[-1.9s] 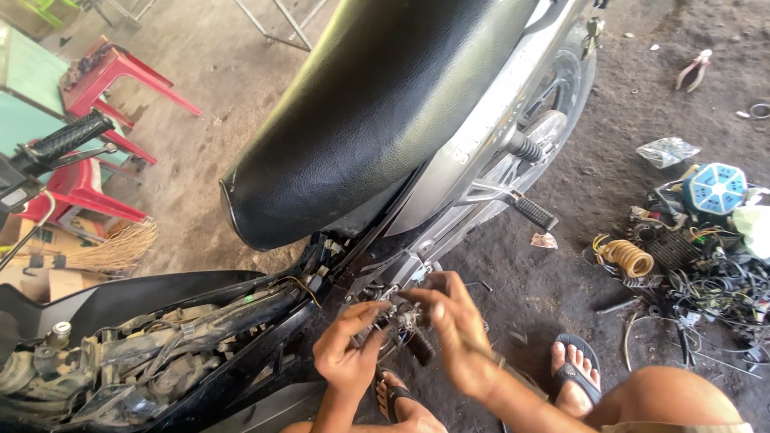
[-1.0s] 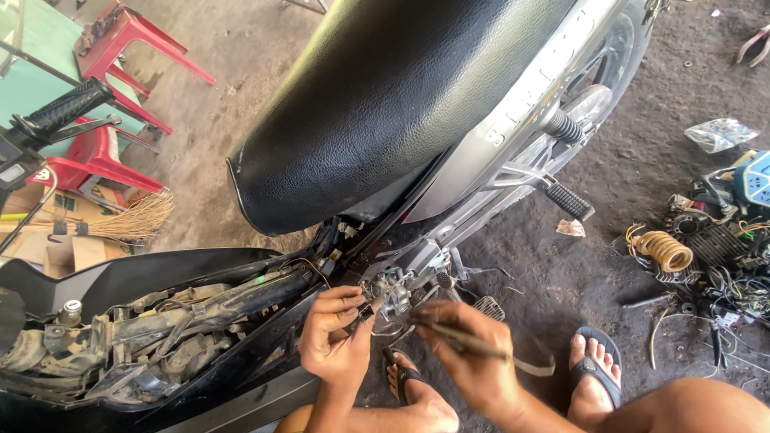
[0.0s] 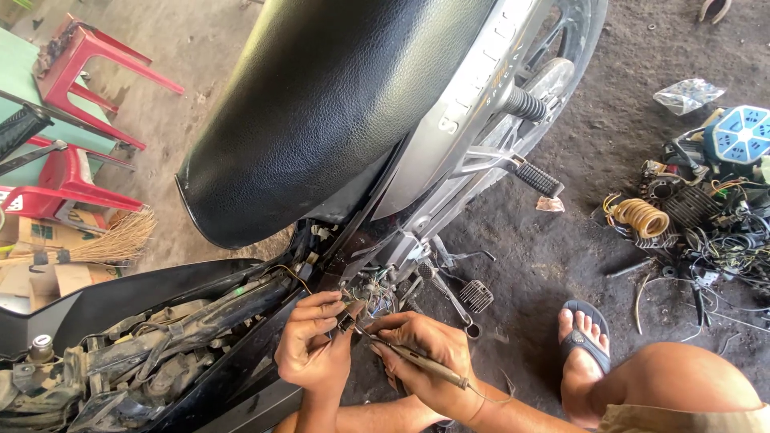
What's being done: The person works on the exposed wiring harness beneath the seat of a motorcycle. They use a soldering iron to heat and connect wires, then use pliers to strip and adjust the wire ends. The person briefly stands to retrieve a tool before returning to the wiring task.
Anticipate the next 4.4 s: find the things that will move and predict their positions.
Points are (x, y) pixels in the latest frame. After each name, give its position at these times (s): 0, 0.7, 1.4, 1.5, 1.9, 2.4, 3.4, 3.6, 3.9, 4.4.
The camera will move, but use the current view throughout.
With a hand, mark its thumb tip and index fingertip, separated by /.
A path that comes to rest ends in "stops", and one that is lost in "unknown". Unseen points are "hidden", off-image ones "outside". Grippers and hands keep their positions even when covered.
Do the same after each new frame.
pen-shaped soldering iron with thin cord: (423, 363) (423, 357) (423, 344) (424, 344) (424, 349) (420, 355) (418, 308) (418, 313) (440, 285) (406, 336)
wiring harness bundle with black connector: (351, 318) (350, 318) (357, 316) (356, 316) (356, 319) (357, 321) (371, 314) (370, 315) (368, 307) (363, 313)
left hand: (360, 308)/(331, 320) (356, 311)/(331, 313) (353, 314)/(337, 313) (352, 313)/(337, 314) (352, 314)/(335, 315) (353, 312)/(336, 319) (378, 314)/(362, 302) (383, 317)/(370, 310) (382, 309)/(368, 301) (352, 301)/(356, 307)
right hand: (378, 349)/(400, 348) (377, 344)/(401, 345) (378, 336)/(397, 338) (377, 335)/(398, 337) (378, 337)/(397, 338) (376, 339)/(399, 344) (377, 315)/(385, 307) (381, 309)/(388, 307) (399, 283)/(408, 287) (376, 322)/(372, 307)

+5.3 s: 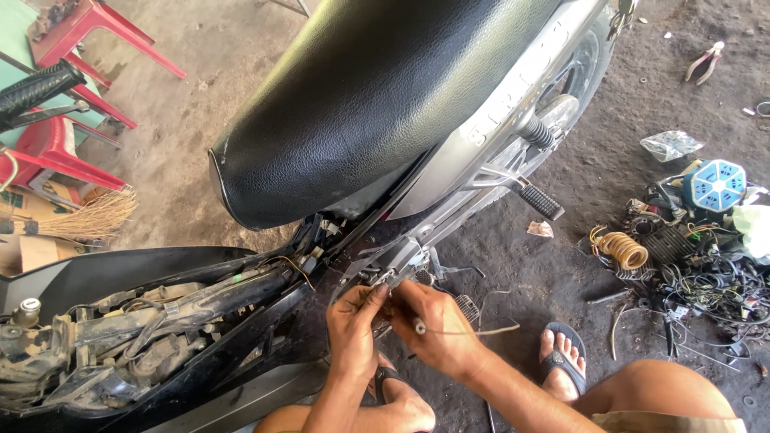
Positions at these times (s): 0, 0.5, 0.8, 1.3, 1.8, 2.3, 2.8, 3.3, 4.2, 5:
pen-shaped soldering iron with thin cord: (411, 316) (410, 316) (425, 318) (461, 322) (443, 355) (448, 336) (444, 341) (441, 337) (431, 355) (429, 276)
wiring harness bundle with black connector: (385, 301) (385, 301) (381, 299) (372, 293) (377, 295) (372, 297) (374, 300) (372, 300) (377, 303) (402, 314)
left hand: (381, 288)/(385, 298) (379, 289)/(385, 293) (384, 295)/(377, 286) (372, 300)/(363, 278) (363, 302)/(369, 283) (367, 304)/(366, 282) (366, 305)/(366, 284) (367, 304)/(364, 284) (369, 304)/(368, 286) (395, 310)/(396, 298)
right hand: (393, 320)/(398, 306) (394, 314)/(399, 306) (396, 311)/(394, 297) (421, 313)/(424, 299) (397, 346)/(407, 335) (402, 326)/(418, 324) (399, 328)/(417, 330) (398, 328)/(414, 323) (397, 337)/(408, 325) (405, 295)/(412, 297)

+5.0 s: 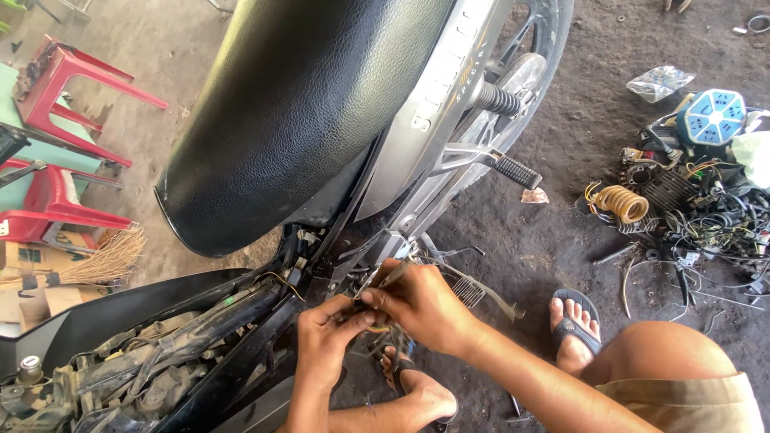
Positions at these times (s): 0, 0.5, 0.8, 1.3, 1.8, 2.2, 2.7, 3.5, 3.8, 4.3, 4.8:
pen-shaped soldering iron with thin cord: (390, 278) (387, 270) (390, 275) (402, 292) (403, 304) (401, 357) (405, 331) (416, 338) (392, 377) (412, 349) (426, 339)
wiring harness bundle with black connector: (373, 319) (381, 326) (387, 332) (362, 318) (360, 317) (360, 309) (360, 312) (358, 308) (356, 310) (341, 305) (360, 316)
left hand: (370, 315)/(370, 303) (380, 318)/(380, 308) (392, 321)/(393, 313) (346, 294)/(363, 304) (343, 297)/(358, 308) (345, 296)/(357, 294) (348, 295)/(358, 289) (331, 303)/(347, 303) (339, 306)/(350, 310) (306, 296)/(317, 295) (352, 308)/(358, 300)
right hand: (366, 301)/(376, 301) (364, 302)/(368, 301) (367, 306)/(359, 290) (376, 315)/(380, 308) (372, 321)/(371, 318) (374, 336)/(368, 302) (374, 318)/(370, 303) (372, 321)/(369, 304) (375, 336)/(364, 305) (383, 337)/(381, 312) (378, 328)/(384, 319)

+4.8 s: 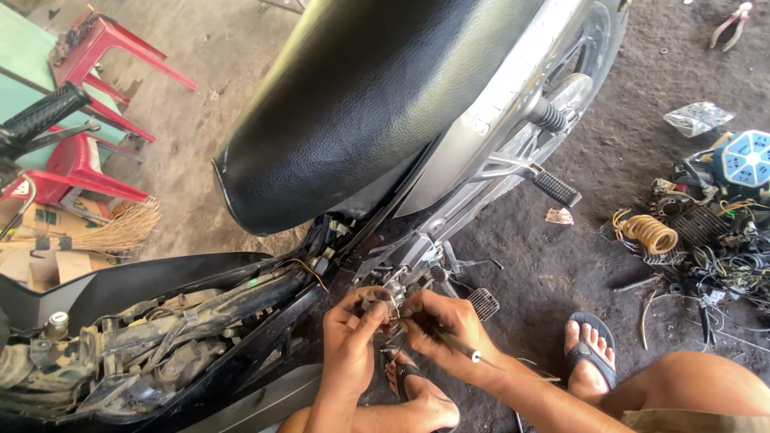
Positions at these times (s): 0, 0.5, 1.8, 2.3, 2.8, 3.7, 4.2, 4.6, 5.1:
pen-shaped soldering iron with thin cord: (454, 342) (449, 333) (464, 287) (463, 253) (455, 271) (450, 321) (444, 320) (442, 319) (443, 341)
wiring harness bundle with black connector: (387, 313) (383, 318) (370, 308) (371, 311) (376, 298) stops
left hand: (381, 305)/(386, 297) (378, 303)/(379, 311) (336, 294)/(354, 287) (354, 293)/(354, 279) (377, 306)/(370, 279) (369, 308)/(362, 286) (370, 310)/(360, 287) (370, 310)/(362, 285) (374, 311)/(367, 286)
right hand: (405, 326)/(411, 318) (400, 328)/(404, 323) (419, 288)/(420, 293) (439, 265)/(429, 258) (436, 283)/(428, 270) (412, 318)/(418, 314) (409, 317)/(416, 314) (407, 316)/(417, 317) (403, 324)/(414, 315)

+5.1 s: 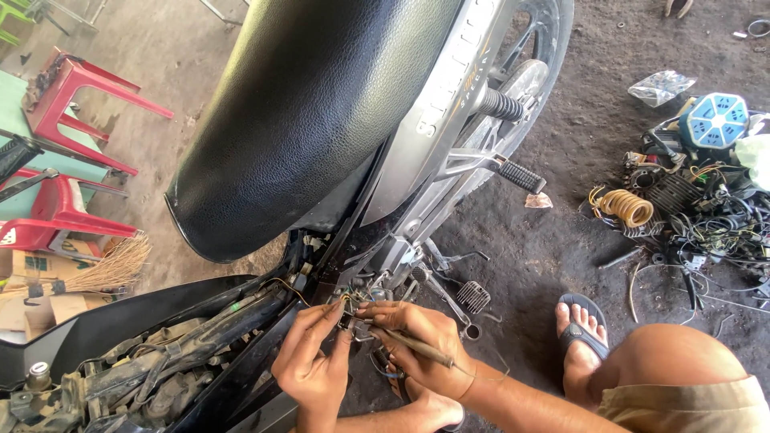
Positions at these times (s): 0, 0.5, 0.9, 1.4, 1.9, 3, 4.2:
pen-shaped soldering iron with thin cord: (417, 346) (417, 352) (412, 300) (420, 317) (409, 344) (421, 336) (420, 336)
wiring harness bundle with black connector: (349, 314) (357, 314) (367, 310) (371, 312) (360, 305) (365, 327) (367, 329)
left hand: (350, 324)/(338, 300) (353, 323)/(343, 305) (372, 318)/(366, 297) (353, 305)/(364, 292) (341, 297)/(350, 293) (355, 315)/(363, 320) (354, 315)/(364, 317)
right hand: (378, 334)/(387, 324) (380, 340)/(379, 326) (376, 311)/(382, 305) (389, 306)/(384, 294) (385, 328)/(380, 313) (375, 334)/(380, 326) (372, 336)/(378, 332)

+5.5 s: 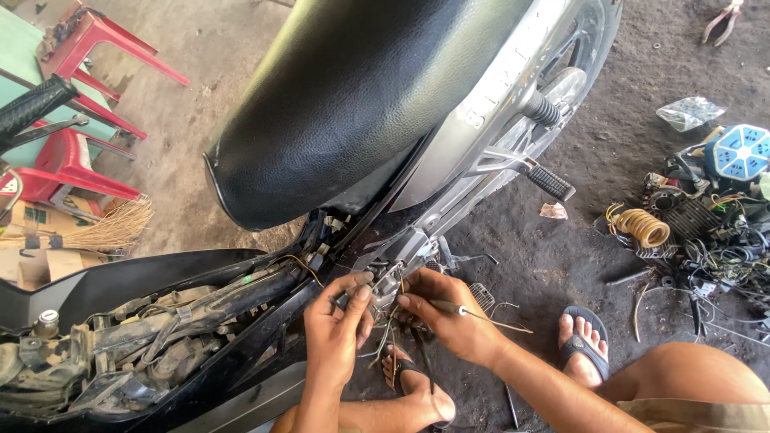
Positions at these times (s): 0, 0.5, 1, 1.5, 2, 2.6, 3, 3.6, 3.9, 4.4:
pen-shaped soldering iron with thin cord: (446, 307) (458, 296) (461, 284) (485, 260) (479, 263) (484, 261) (501, 265) (445, 323) (442, 325) (437, 310)
wiring harness bundle with black connector: (387, 303) (408, 304) (409, 325) (409, 335) (401, 337) (399, 309) (397, 310) (397, 314) stops
left hand: (368, 290)/(372, 283) (416, 337)/(406, 285) (407, 307)/(405, 301) (411, 314)/(409, 308) (404, 314)/(406, 306) (398, 291)/(409, 285) (400, 299)/(402, 281) (401, 297)/(399, 286) (404, 299)/(401, 288) (408, 304)/(404, 293)
right hand: (400, 300)/(400, 299) (416, 281)/(417, 279) (422, 273)/(426, 273) (442, 247)/(446, 249) (440, 247)/(442, 250) (443, 243)/(442, 242) (477, 229)/(480, 224) (410, 293)/(413, 278) (406, 300)/(416, 278) (404, 293)/(409, 286)

